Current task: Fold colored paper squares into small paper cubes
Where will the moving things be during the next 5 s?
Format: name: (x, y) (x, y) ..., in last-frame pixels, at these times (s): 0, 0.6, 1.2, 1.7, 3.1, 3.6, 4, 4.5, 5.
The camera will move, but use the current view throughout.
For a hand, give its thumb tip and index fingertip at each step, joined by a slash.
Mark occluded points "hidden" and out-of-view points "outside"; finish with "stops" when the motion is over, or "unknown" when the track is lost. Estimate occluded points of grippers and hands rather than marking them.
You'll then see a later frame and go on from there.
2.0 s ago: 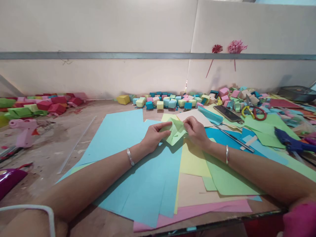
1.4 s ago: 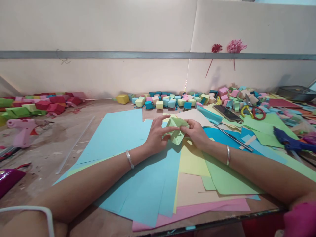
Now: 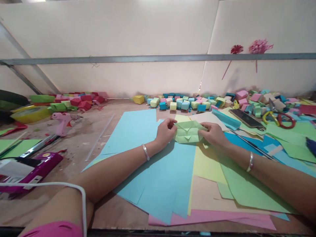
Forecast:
light green folded paper: (188, 132) (185, 137) (187, 141) (187, 142) (184, 142) (185, 145) stops
left hand: (175, 128)/(177, 124) (175, 130)/(178, 129) (176, 134)/(181, 134) (181, 137)/(182, 137) (181, 136)/(180, 135) (179, 137)/(178, 140) (178, 138)/(177, 142) (177, 138)/(180, 140) (180, 141)/(177, 144)
right hand: (200, 132)/(195, 129) (197, 134)/(196, 134) (201, 136)/(193, 136) (197, 138)/(190, 136) (191, 136)/(189, 134) (193, 136)/(189, 140) (196, 137)/(191, 139) (197, 136)/(193, 140) (191, 140)/(191, 143)

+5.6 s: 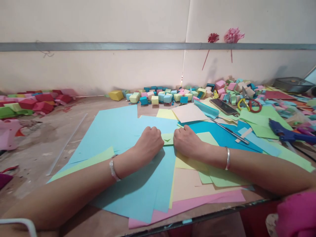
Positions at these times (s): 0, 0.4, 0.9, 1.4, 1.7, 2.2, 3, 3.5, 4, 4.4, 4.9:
light green folded paper: (168, 140) (166, 139) (167, 133) (161, 128) (164, 126) (167, 135) (167, 138) (167, 138) (165, 139) stops
left hand: (151, 142)/(153, 147) (147, 140)/(150, 145) (162, 137)/(167, 124) (159, 126)/(159, 114) (157, 122)/(157, 115) (161, 135)/(162, 130) (156, 136)/(163, 137) (153, 138)/(164, 141) (150, 134)/(158, 139) (147, 134)/(155, 139) (155, 130)/(158, 133)
right hand: (180, 139)/(179, 144) (182, 140)/(181, 144) (177, 133)/(169, 125) (166, 134)/(170, 125) (169, 131)/(169, 133) (171, 131)/(171, 133) (177, 133)/(173, 136) (182, 138)/(182, 142) (183, 142)/(185, 147) (185, 143)/(185, 146) (184, 137)/(181, 140)

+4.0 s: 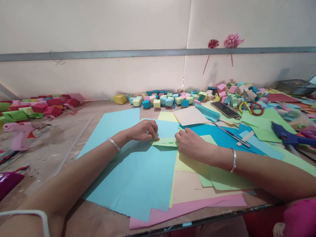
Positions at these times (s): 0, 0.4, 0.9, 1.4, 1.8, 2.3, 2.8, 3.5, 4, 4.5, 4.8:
light green folded paper: (166, 142) (167, 142) (165, 143) (167, 141) (167, 141) (175, 125) (168, 131) (169, 137) (170, 140) (174, 136) (173, 137)
left hand: (152, 137)/(160, 142) (149, 137)/(157, 142) (157, 133)/(160, 135) (163, 139)/(165, 138) (168, 142)/(165, 141) (162, 118)/(161, 112) (172, 130)/(171, 133) (173, 135)/(171, 130) (173, 135)/(173, 134) (172, 132)/(168, 128) (173, 134)/(171, 131)
right hand: (185, 145)/(186, 150) (186, 146)/(186, 149) (186, 140)/(182, 143) (175, 136)/(177, 140) (172, 136)/(180, 142) (178, 125)/(183, 131) (172, 134)/(176, 136) (176, 132)/(174, 131) (174, 133)/(176, 129) (177, 128)/(178, 127) (176, 130)/(176, 129)

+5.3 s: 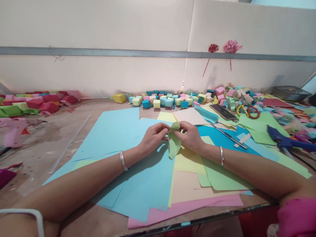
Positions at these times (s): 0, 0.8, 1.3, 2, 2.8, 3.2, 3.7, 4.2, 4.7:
light green folded paper: (174, 139) (177, 140) (175, 144) (178, 142) (176, 147) (175, 145) (173, 146) (169, 148) (170, 148)
left hand: (170, 131)/(171, 130) (172, 132)/(172, 132) (173, 133)/(171, 134) (173, 135)/(170, 135) (175, 140)/(174, 135) (173, 137)/(172, 132) (173, 130)/(175, 128) (176, 134)/(176, 132) (170, 136)/(171, 136)
right hand: (174, 132)/(175, 132) (174, 132)/(175, 133) (175, 134)/(176, 134) (175, 133)/(178, 133) (178, 137)/(177, 137) (180, 136)/(173, 137) (177, 133)/(172, 134) (175, 133)/(171, 133) (177, 135)/(174, 137)

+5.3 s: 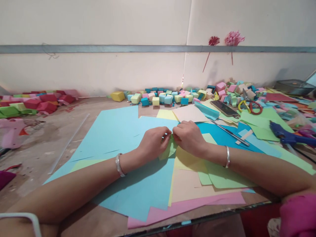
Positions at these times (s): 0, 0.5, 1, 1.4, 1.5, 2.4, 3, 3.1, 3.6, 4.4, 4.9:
light green folded paper: (169, 147) (166, 146) (169, 140) (171, 134) (171, 133) (171, 122) (169, 122) (171, 122) (173, 124) stops
left hand: (168, 136)/(171, 137) (172, 129)/(172, 136) (174, 132)/(178, 132) (176, 142)/(177, 130) (174, 141)/(177, 130) (176, 135)/(175, 125) (174, 134)/(170, 125) (174, 135)/(171, 125) (175, 137)/(175, 126) (174, 134)/(170, 126) (173, 133)/(174, 127)
right hand: (176, 133)/(177, 138) (176, 136)/(181, 143) (175, 134)/(179, 139) (176, 128)/(181, 133) (176, 129)/(180, 134) (179, 124)/(180, 125) (179, 127)/(174, 126) (179, 128)/(173, 126) (177, 125)/(179, 122) (179, 123)/(178, 121) (179, 127)/(177, 118)

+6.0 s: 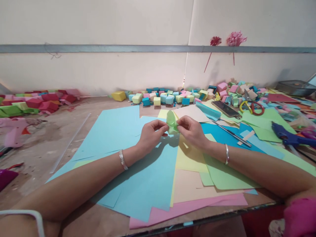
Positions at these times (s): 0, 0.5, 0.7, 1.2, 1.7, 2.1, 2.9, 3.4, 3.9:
light green folded paper: (172, 123) (173, 124) (173, 128) (174, 132) (176, 134) (175, 135) (172, 132) (173, 133) (173, 137)
left hand: (170, 127)/(169, 129) (170, 127)/(169, 121) (170, 127)/(170, 128) (170, 131)/(171, 129) (174, 130)/(177, 132) (174, 130)/(176, 134) (171, 126)/(175, 126) (173, 128)/(177, 127) (177, 132)/(181, 131)
right hand: (179, 127)/(178, 127) (178, 128)/(178, 126) (175, 131)/(176, 124) (175, 132)/(174, 132) (175, 130)/(174, 129) (177, 131)/(179, 132) (177, 128)/(173, 129) (178, 130)/(175, 132) (180, 134)/(180, 138)

